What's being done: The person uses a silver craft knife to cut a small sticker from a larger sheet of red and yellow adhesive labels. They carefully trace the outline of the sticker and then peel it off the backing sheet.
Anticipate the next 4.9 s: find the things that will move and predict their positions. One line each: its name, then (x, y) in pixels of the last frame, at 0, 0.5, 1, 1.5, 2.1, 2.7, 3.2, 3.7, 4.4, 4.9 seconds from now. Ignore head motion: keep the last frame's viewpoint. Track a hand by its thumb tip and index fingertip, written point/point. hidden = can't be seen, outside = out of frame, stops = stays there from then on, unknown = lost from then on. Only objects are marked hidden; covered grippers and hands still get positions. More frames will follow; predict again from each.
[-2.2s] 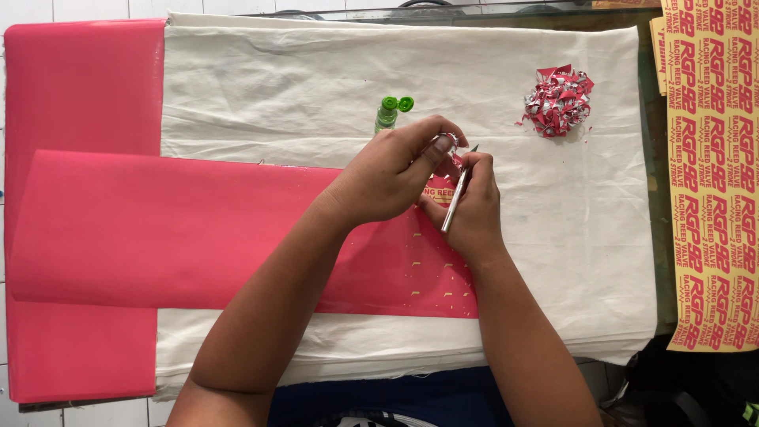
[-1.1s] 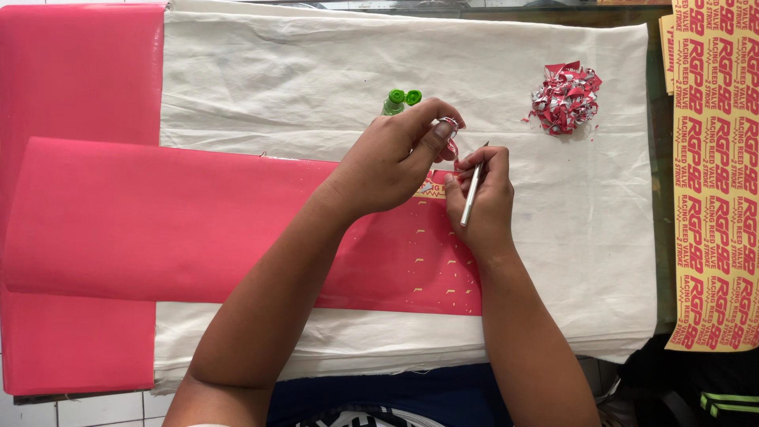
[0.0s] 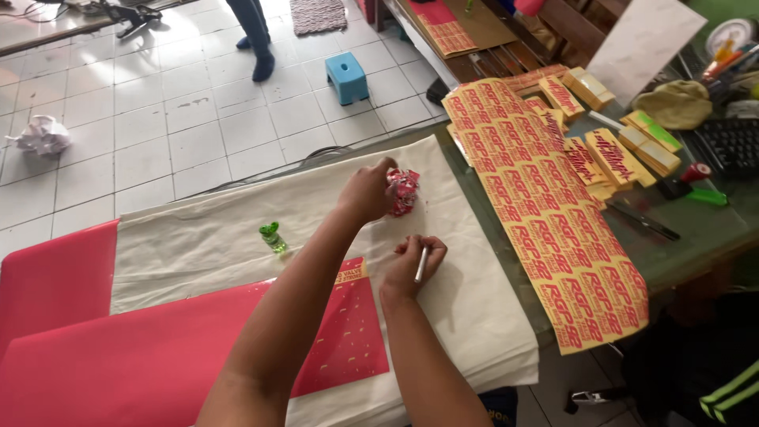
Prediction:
silver craft knife: (422, 262) (419, 260) (419, 262) (415, 265) (419, 267) (370, 277) (375, 266) (368, 274) (362, 287) (358, 286)
left hand: (395, 188)/(396, 169) (396, 204)/(396, 203) (401, 207)/(402, 205) (407, 218)/(407, 217) (379, 237)/(390, 224) (310, 288)/(312, 280) (324, 281)/(315, 277) (321, 274)/(316, 279) stops
right hand: (412, 238)/(425, 243) (410, 237)/(425, 240) (407, 240)/(421, 243) (403, 241)/(416, 244) (409, 244)/(422, 247) (341, 262)/(342, 251) (352, 257)/(354, 251) (345, 266)/(346, 259) (337, 283)/(342, 282) (337, 283)/(342, 284)

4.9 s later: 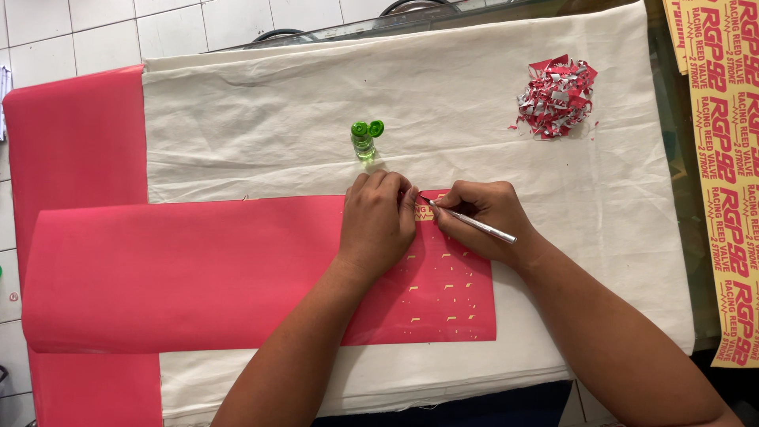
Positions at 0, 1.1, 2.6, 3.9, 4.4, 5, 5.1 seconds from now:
silver craft knife: (468, 221) (470, 220) (491, 226) stops
thin red vinyl strip: hidden (420, 198) (433, 182) stops
left hand: (413, 189)/(405, 196) (414, 188)/(409, 197) (428, 173)/(421, 175) (424, 171)/(418, 178) stops
right hand: (439, 210)/(444, 212) (440, 212)/(444, 210) (457, 207)/(462, 204) (447, 213)/(463, 219) stops

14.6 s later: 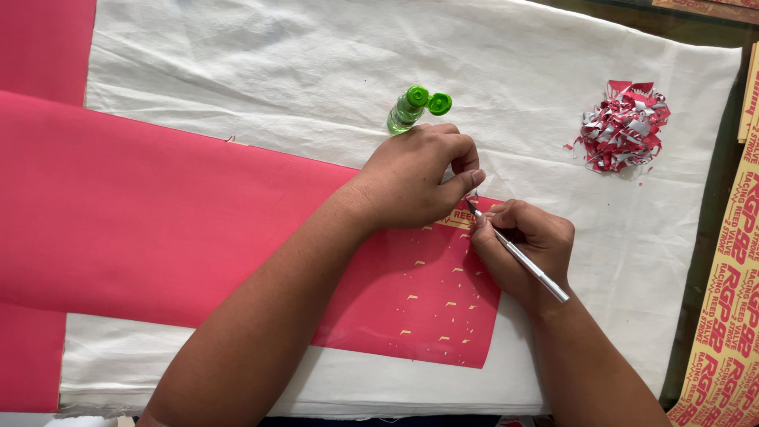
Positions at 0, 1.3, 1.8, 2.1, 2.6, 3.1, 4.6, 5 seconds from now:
silver craft knife: (516, 251) (520, 255) (524, 259) (526, 262) (526, 262) (524, 262) (532, 269) (547, 267)
thin red vinyl strip: (474, 191) (475, 191) (477, 186) (477, 186) (478, 186) (476, 188) (491, 186) (499, 185)
right hand: (480, 218)/(489, 230) (483, 219)/(491, 232) (486, 222)/(495, 236) (486, 226)/(495, 236) (488, 224)/(498, 238) (486, 225)/(496, 239) (505, 225)/(513, 238) (524, 223)/(534, 245)

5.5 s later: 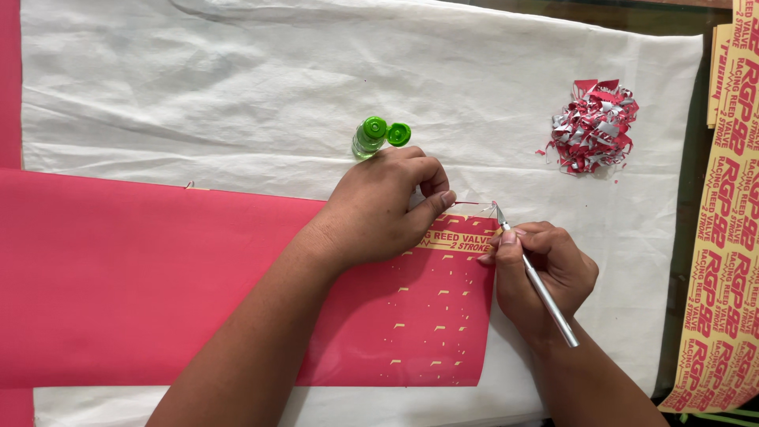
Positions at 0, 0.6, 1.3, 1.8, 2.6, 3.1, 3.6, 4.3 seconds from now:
silver craft knife: (534, 278) (561, 274) (583, 234) (576, 234) (555, 286) (537, 276) (525, 266) (533, 270)
left hand: (447, 197)/(437, 200) (449, 199)/(438, 206) (487, 211)/(471, 208) (459, 203)/(461, 192) (478, 213)/(464, 199) stops
right hand: (513, 233)/(521, 258) (538, 225)/(541, 242) (561, 189)/(564, 190) (553, 189)/(554, 191) (499, 261)/(507, 262) (493, 246)/(500, 250) (488, 238)/(494, 241) (496, 238)/(502, 241)

